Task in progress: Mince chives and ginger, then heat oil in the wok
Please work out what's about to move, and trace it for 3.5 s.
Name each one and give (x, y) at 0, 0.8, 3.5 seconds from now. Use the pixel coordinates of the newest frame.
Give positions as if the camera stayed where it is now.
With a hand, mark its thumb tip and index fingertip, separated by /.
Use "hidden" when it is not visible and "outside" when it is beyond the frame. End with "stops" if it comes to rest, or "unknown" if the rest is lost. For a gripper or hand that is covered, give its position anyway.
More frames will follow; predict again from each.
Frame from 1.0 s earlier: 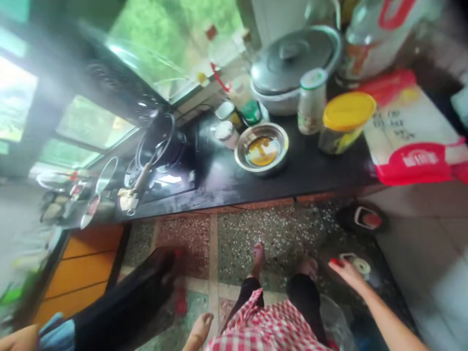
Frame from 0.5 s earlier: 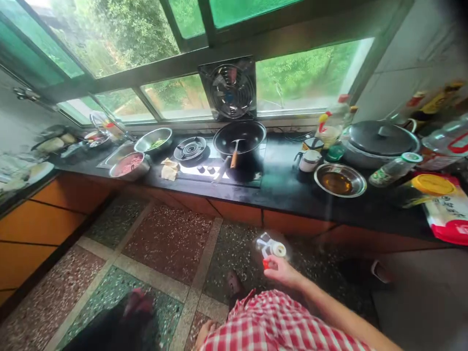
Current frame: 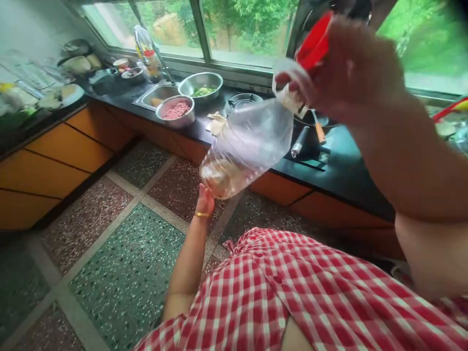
large clear plastic oil bottle: (249, 144) (234, 24) (262, 62)
left hand: (202, 184)/(216, 179) (185, 73)/(187, 73) (236, 58)/(235, 53)

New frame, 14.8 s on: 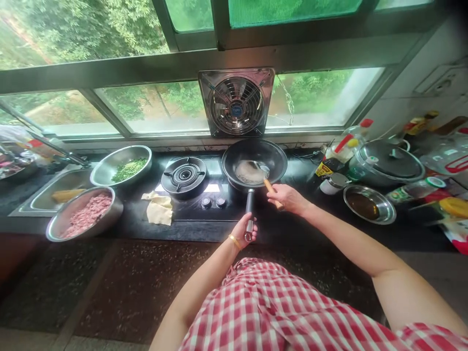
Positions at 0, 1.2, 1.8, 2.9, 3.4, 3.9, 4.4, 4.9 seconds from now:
metal spatula with wooden handle: (266, 181) (265, 165) (252, 175) (264, 173) (254, 175) (281, 184) stops
black wok with long handle: (254, 163) (243, 161) stops
left hand: (251, 213)/(256, 220) (242, 215)/(240, 214) (241, 215)/(239, 214) (240, 215)/(239, 214) (240, 216)/(240, 214) (241, 216)/(239, 214) (239, 218)/(239, 215) (239, 219)/(239, 216)
right hand: (272, 200)/(269, 197) (278, 179)/(278, 177) (271, 194)/(270, 191) (278, 191)/(277, 188) (269, 192)/(270, 188) (300, 199)/(301, 196) (301, 201)/(301, 199) (305, 203)/(305, 201)

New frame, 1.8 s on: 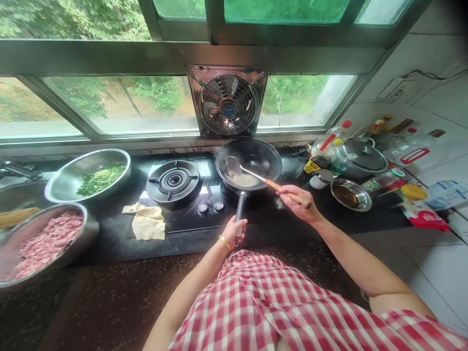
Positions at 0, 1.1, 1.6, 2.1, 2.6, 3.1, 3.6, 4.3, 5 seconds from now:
metal spatula with wooden handle: (260, 178) (271, 175) (260, 177) (285, 185) (284, 186) (287, 188) (285, 189) (270, 188) (254, 178)
right hand: (282, 196)/(279, 193) (287, 193)/(285, 190) (278, 194)/(277, 190) (307, 198)/(305, 195) (308, 201)/(307, 198) (312, 201)/(311, 199) (311, 200)/(309, 198) (293, 192)/(292, 191) (278, 177)/(275, 179)

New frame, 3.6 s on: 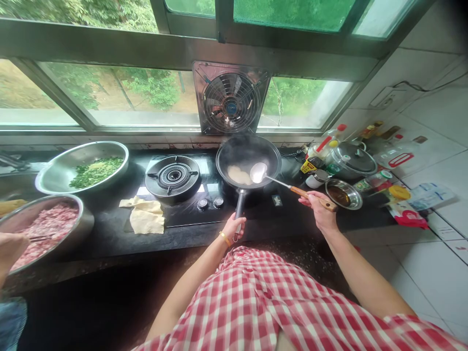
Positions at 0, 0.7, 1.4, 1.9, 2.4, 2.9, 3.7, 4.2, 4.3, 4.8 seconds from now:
metal spatula with wooden handle: (285, 185) (271, 184) (255, 174) (264, 167) (278, 183) (266, 178) (255, 168) (255, 167) (255, 167) (264, 168)
left hand: (247, 218)/(243, 215) (247, 219)/(243, 216) (246, 219)/(243, 216) (246, 219)/(243, 217) (246, 219)/(243, 216) (247, 218)/(243, 216) (247, 218)/(244, 216) (248, 214)/(245, 214) (248, 212)/(245, 213) (226, 205)/(226, 205)
right hand: (309, 195)/(308, 194) (293, 188)/(292, 187) (279, 174)/(276, 176) (290, 167)/(286, 170) (306, 183)/(302, 185) (288, 177)/(285, 180) (274, 167)/(273, 169) (273, 167)/(272, 168) (272, 168)/(271, 168) (278, 179)/(278, 177)

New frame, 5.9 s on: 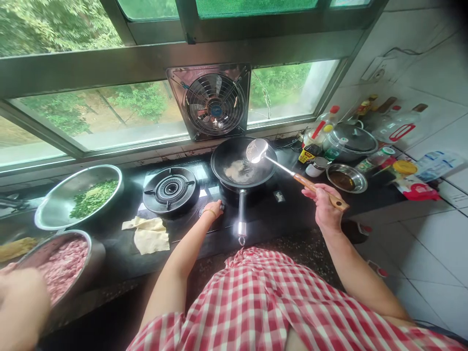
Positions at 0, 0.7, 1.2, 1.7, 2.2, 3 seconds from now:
metal spatula with wooden handle: (290, 173) (292, 176) (284, 174) (271, 174) (274, 176) (278, 181)
left hand: (222, 213)/(220, 205) (232, 203)/(234, 208) (245, 217)/(244, 214) (243, 220)/(243, 215) stops
right hand: (317, 187)/(313, 186) (319, 190)/(316, 189) (306, 185)/(304, 182) (289, 183)/(289, 180) (298, 187)/(296, 184) (303, 194)/(301, 190)

